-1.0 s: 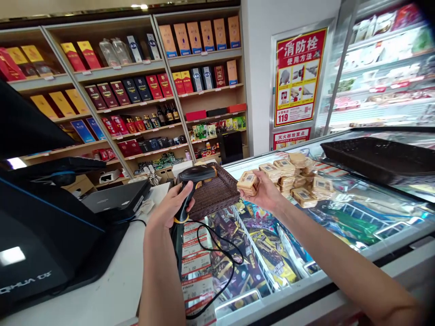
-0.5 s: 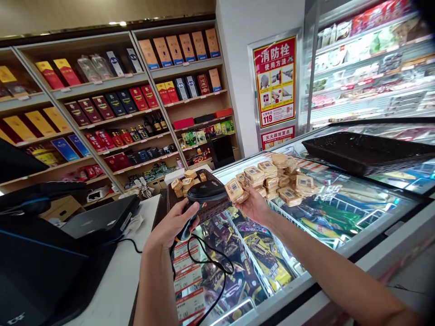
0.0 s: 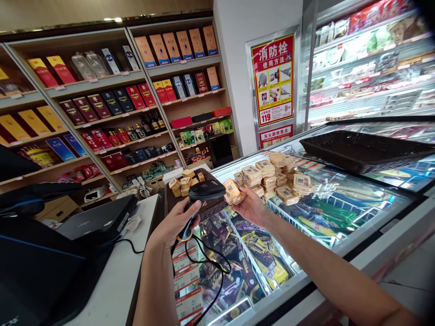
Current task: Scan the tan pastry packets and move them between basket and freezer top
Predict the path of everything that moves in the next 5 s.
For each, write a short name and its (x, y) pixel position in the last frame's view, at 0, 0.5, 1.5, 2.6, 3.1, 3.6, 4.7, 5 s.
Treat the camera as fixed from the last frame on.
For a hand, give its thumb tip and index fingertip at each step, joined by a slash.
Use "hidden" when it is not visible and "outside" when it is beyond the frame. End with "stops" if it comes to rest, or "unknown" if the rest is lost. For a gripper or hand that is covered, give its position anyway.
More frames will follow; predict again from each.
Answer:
black corded barcode scanner: (203, 197) (199, 197) (162, 196) (154, 198) (167, 195) (188, 194) stops
tan pastry packet: (232, 192) (248, 189) hidden hidden hidden hidden hidden hidden
tan pastry packet: hidden hidden hidden (182, 205) (207, 214) (226, 192) (280, 191) (280, 191)
left hand: (203, 202)/(199, 210) (201, 200)/(197, 210) (166, 196)/(166, 207) (157, 197)/(159, 210) (169, 196)/(167, 208) (189, 197)/(189, 207) (190, 200)/(185, 213) (189, 199)/(182, 213)
right hand: (238, 188)/(230, 189) (240, 194)/(249, 186) (213, 201)/(213, 202) (177, 206)/(177, 197) (208, 216)/(208, 210) (230, 185)/(223, 187) (286, 195)/(276, 184) (289, 188)/(280, 182)

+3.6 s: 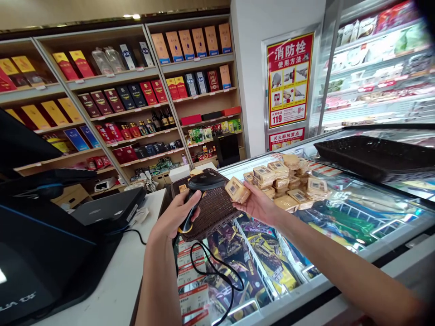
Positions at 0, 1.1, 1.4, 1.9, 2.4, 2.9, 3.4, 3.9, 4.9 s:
black corded barcode scanner: (202, 188) (204, 189) (202, 189) (170, 193) (168, 191) (190, 189) (221, 193) (201, 187) (170, 191)
tan pastry packet: (237, 190) (293, 194) (292, 193) (298, 194) stops
tan pastry packet: hidden hidden hidden hidden (195, 192) (227, 184) (262, 195) (279, 200) (283, 201)
left hand: (203, 191)/(201, 201) (204, 194)/(197, 207) (203, 193)/(194, 207) (176, 193)/(171, 206) (172, 191)/(170, 204) (192, 191)/(191, 202) (225, 198)/(218, 207) (206, 192)/(199, 201) (176, 191)/(174, 205)
right hand: (242, 183)/(234, 184) (299, 198)/(289, 187) (303, 191)/(294, 185) (223, 198)/(219, 199) (192, 192)/(192, 187) (229, 193)/(229, 179) (263, 204)/(265, 192) (281, 207)/(281, 198) unknown

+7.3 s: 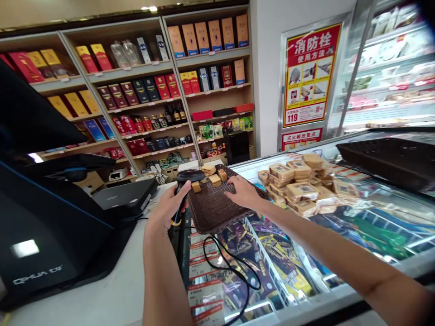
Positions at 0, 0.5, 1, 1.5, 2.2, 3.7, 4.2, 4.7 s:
black corded barcode scanner: (188, 180) (188, 180) (195, 179) (237, 190) (248, 191) (186, 178) (206, 175) (259, 189)
tan pastry packet: (215, 180) (213, 183) (236, 189) (289, 203) (348, 181) hidden hidden hidden
tan pastry packet: (196, 187) (196, 187) (196, 187) (196, 187) (196, 187) hidden (257, 184) (298, 186)
left hand: (194, 181)/(188, 195) (191, 182)/(190, 194) (200, 182)/(196, 194) (236, 196)/(229, 205) (250, 198)/(238, 208) (191, 178)/(188, 191) (208, 179)/(204, 191) (266, 195)/(253, 204)
right hand: (227, 192)/(229, 185) (208, 191)/(209, 182) unknown

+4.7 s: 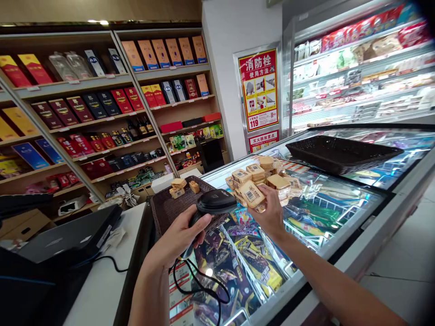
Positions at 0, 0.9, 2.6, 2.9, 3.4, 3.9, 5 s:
black corded barcode scanner: (211, 207) (206, 203) (145, 205) (166, 203) (196, 204) (200, 199) (162, 201)
tan pastry packet: (251, 195) (313, 178) hidden hidden hidden hidden hidden
tan pastry packet: (194, 187) (194, 187) hidden (220, 199) (237, 189) (235, 192) (246, 180)
left hand: (215, 214)/(209, 223) (208, 208)/(200, 221) (150, 206)/(153, 218) (169, 205)/(172, 215) (200, 209)/(193, 220) (205, 205)/(203, 211) (166, 204)/(162, 215)
right hand: (251, 203)/(257, 188) (299, 177)/(321, 175) unknown

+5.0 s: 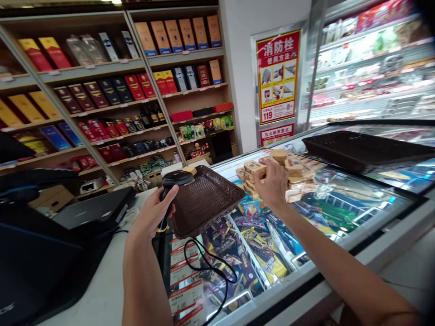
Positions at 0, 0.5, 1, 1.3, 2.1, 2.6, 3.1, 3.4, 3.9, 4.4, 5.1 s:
black corded barcode scanner: (175, 184) (147, 187) (155, 184) (177, 184) (216, 190) (204, 185) (177, 183) (153, 187) (156, 185) (156, 184) (203, 192)
tan pastry packet: (190, 169) (183, 178) (192, 177) (224, 182) (242, 185) (274, 176) (270, 174) (275, 176) stops
tan pastry packet: (185, 180) (185, 180) (185, 180) (185, 180) (185, 180) (185, 180) (185, 180) (185, 180) (188, 185) (189, 184) (242, 197)
left hand: (179, 186)/(175, 197) (154, 187)/(155, 201) (161, 185)/(163, 195) (179, 188)/(178, 200) (221, 195)/(213, 203) (208, 189)/(204, 197) (182, 188)/(177, 199) (161, 189)/(159, 201) (162, 186)/(163, 197) (160, 186)/(162, 197) (203, 199)/(200, 207)
right hand: (255, 172)/(259, 162) (184, 183)/(184, 175) (191, 171)/(190, 173) (230, 174)/(226, 175) (249, 180)/(243, 181) (270, 180)/(275, 172) (264, 188)/(259, 175) (198, 194)/(193, 189) (181, 189)/(182, 181) (187, 191)/(185, 182) (239, 212)/(243, 182)

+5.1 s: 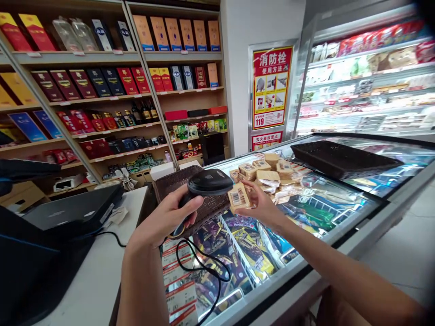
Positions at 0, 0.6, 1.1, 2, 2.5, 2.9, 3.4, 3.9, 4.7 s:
black corded barcode scanner: (205, 189) (228, 195) (217, 190) (186, 184) (161, 178) (176, 158) (149, 167) (139, 162) (202, 169)
brown wicker basket tray: (190, 197) (190, 197) (190, 197) (197, 198) (198, 200) (198, 204) (206, 200) stops
tan pastry packet: (239, 197) (276, 198) (278, 183) (281, 162) stops
left hand: (205, 196)/(200, 205) (232, 203)/(220, 211) (219, 196)/(211, 204) (191, 188)/(185, 197) (170, 183)/(163, 196) (182, 164)/(174, 178) (159, 173)/(156, 179) (148, 167)/(151, 173) (203, 172)/(204, 183)
right hand: (236, 212)/(240, 183) (272, 211)/(283, 189) unknown

